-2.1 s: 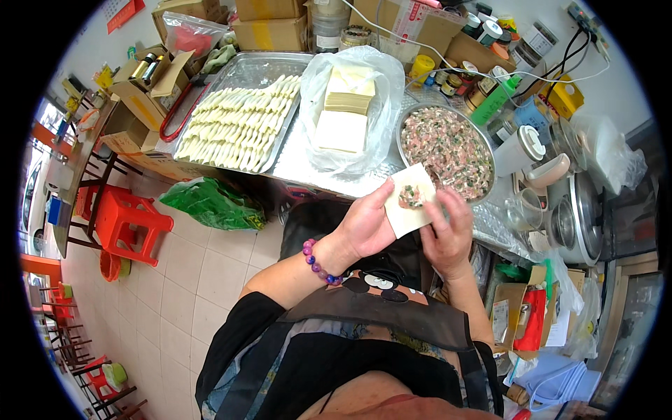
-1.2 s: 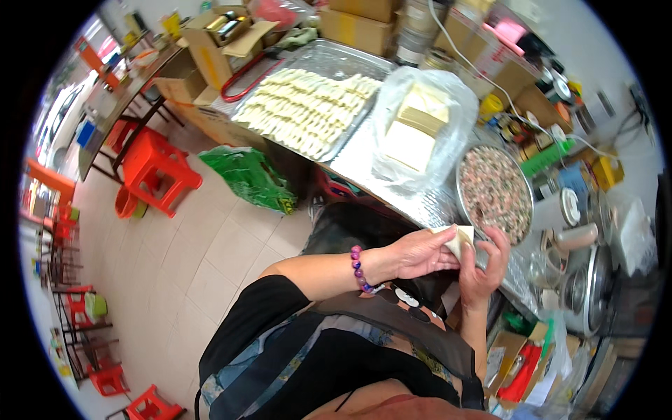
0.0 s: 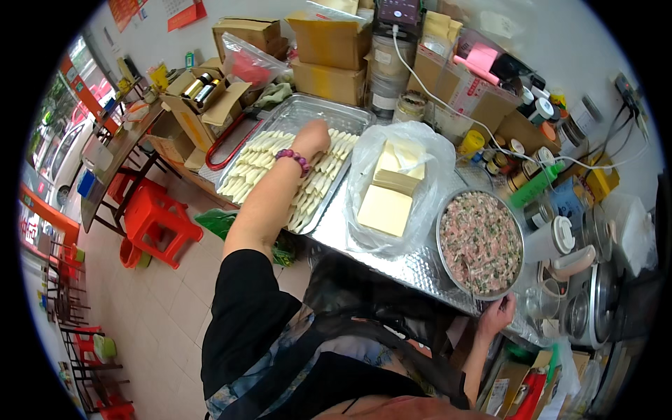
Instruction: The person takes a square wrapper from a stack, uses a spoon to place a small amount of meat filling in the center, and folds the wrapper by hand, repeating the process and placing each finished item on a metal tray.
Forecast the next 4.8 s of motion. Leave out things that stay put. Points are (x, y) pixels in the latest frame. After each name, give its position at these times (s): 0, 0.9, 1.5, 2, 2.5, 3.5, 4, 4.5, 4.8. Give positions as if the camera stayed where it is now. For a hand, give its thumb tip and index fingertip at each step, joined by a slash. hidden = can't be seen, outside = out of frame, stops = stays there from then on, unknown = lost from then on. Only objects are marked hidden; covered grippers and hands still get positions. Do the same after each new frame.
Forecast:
metal spoon: (470, 281) (472, 296) (490, 315) (521, 313) (528, 243) (529, 249) (512, 225) (512, 271) (519, 226)
square wonton wrapper: (384, 210) (393, 219) (417, 296) (423, 297) (439, 295) stops
left hand: (320, 136)/(320, 134) (396, 212)/(394, 206) (418, 282)/(430, 274) (421, 282)/(435, 283) (437, 271)/(454, 278) stops
right hand: (501, 295)/(504, 289) (502, 293)/(503, 290) (466, 302)/(474, 293) (512, 278)/(512, 271) (529, 230)/(525, 226) (528, 236)/(520, 233) (519, 209)/(508, 208) (503, 248)/(499, 244) (523, 217)/(515, 216)

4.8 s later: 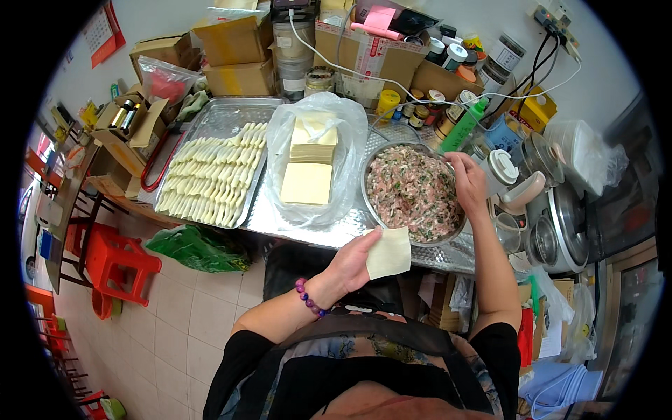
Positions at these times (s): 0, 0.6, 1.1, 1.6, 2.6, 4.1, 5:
metal spoon: (434, 155) (423, 167) (426, 194) (400, 156) (419, 242) (398, 241) (407, 243)
square wonton wrapper: (388, 253) (390, 253) (388, 253) (372, 261) (369, 245) (377, 245) (382, 250)
left hand: (378, 229)/(398, 232) (380, 229)/(401, 232) (379, 229)/(400, 234) (358, 239)/(379, 241) (350, 228)/(370, 224) (358, 226)/(381, 223) (365, 229)/(387, 227)
right hand: (454, 158)/(447, 160) (434, 157)/(425, 162) (435, 190)/(430, 188) (416, 154)/(411, 155) (437, 242)/(433, 239) (425, 262)/(419, 255) (435, 262)/(430, 255)

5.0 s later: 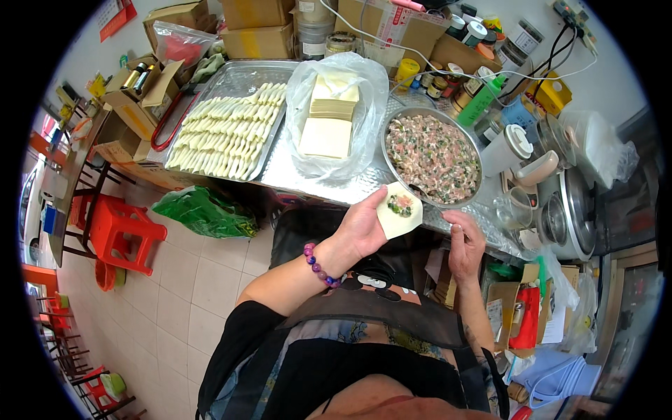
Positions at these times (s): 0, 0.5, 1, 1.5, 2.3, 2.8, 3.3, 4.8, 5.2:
metal spoon: (427, 199) (407, 214) (413, 217) (432, 208) (426, 182) (426, 182) (426, 182) (442, 195) (444, 199)
square wonton wrapper: (399, 210) (391, 201) (398, 208) (380, 197) (403, 217) (395, 213) (338, 165) hidden hidden
square wonton wrapper: (326, 138) (326, 138) (326, 138) (326, 138) (326, 138) (326, 138) (326, 138) (343, 141) (342, 143)
left hand: (383, 187)/(405, 188) (371, 182)/(395, 180) (382, 187)/(403, 185) (360, 177)/(385, 173) (383, 194)/(410, 193) (393, 207)/(412, 206) (324, 164)/(339, 155) (335, 152)/(336, 142) (339, 137)/(338, 135)
right hand: (452, 224)/(448, 217) (421, 253)/(422, 241) (431, 237)/(431, 227) (448, 226)/(450, 216) (404, 238)/(408, 235) (409, 214)/(420, 213) (477, 207)/(481, 201) (473, 202)/(475, 199) (472, 207)/(471, 205)

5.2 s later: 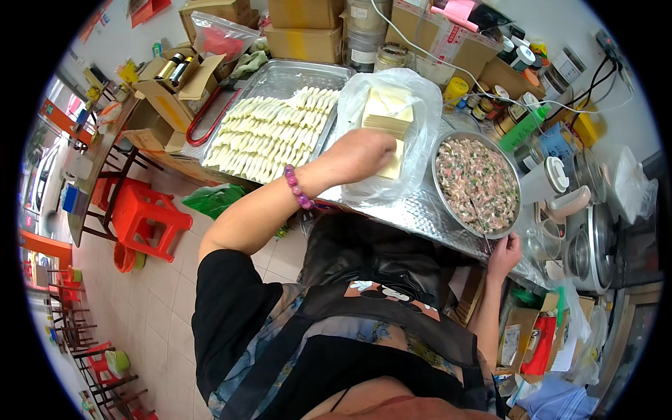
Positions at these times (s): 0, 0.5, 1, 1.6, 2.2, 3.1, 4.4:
metal spoon: (482, 226) (479, 230) (485, 195) (468, 210) (465, 199) (464, 226) (456, 223)
square wonton wrapper: (391, 161) (385, 166) (419, 228) (425, 221) stops
left hand: (389, 156)/(387, 152) (367, 143)/(388, 138) (414, 209)/(429, 210) (409, 197)/(431, 198) (407, 198)/(430, 199) (420, 200)/(438, 201) (419, 199)/(437, 198)
right hand: (505, 233)/(504, 231) (475, 241)/(483, 233) (494, 214)/(494, 207) (489, 224)/(482, 218) (481, 207)/(475, 203) (480, 242)/(473, 236) (468, 247)/(469, 238)

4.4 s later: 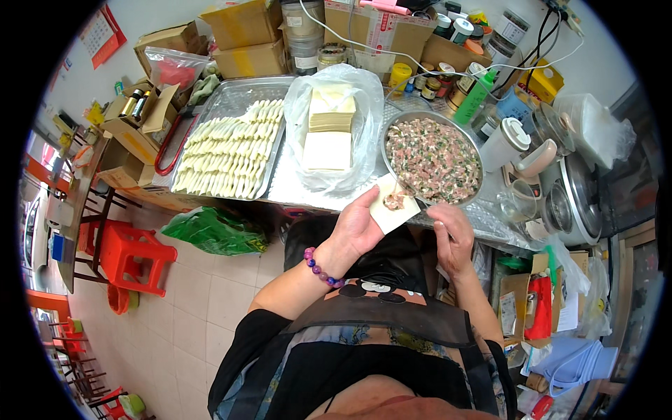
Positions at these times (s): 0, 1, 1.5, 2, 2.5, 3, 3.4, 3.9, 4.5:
metal spoon: (414, 198) (391, 217) (400, 223) (441, 192) (438, 228) (427, 215) (428, 193) (422, 185) hidden
square wonton wrapper: (393, 204) (391, 205) (392, 218) (387, 217) (406, 215) (392, 211) (395, 214) (405, 213) (404, 207)
left hand: (376, 185)/(396, 181) (369, 188)/(391, 183) (376, 200)/(399, 198) (372, 199)/(392, 197) (391, 196)/(411, 193) (373, 194)/(393, 190) (376, 196)/(398, 190) (383, 194)/(410, 188) (400, 206)/(417, 201)
right hand: (434, 221)/(432, 212) (404, 254)/(401, 241) (437, 229)/(425, 226) (470, 209)/(461, 204) (456, 226)/(454, 220) (436, 240)/(437, 230) (441, 198)/(439, 195) (421, 230)/(416, 217) (418, 211)/(427, 209)

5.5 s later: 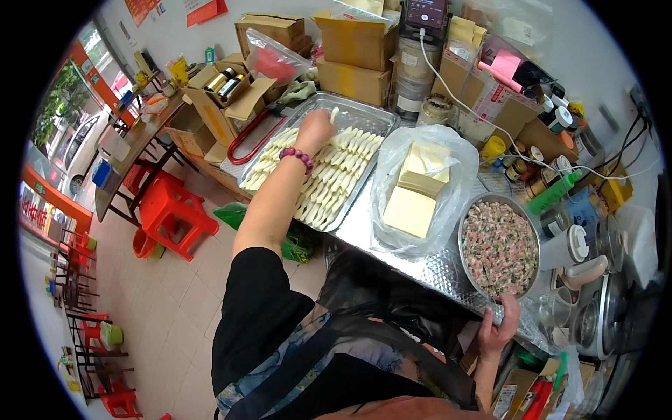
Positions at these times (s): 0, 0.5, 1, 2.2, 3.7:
metal spoon: hidden hidden hidden (482, 255) (449, 288)
square wonton wrapper: (408, 212) (408, 212) (422, 217) (429, 249) (444, 273)
left hand: (330, 124)/(327, 121) (362, 131)/(362, 125) (414, 228)/(419, 219) (424, 231)/(436, 226) (431, 252)/(454, 256)
right hand: (490, 308)/(504, 297) (489, 306)/(499, 297) (489, 307)/(497, 297) (494, 272)/(493, 266) (453, 330)/(454, 318)

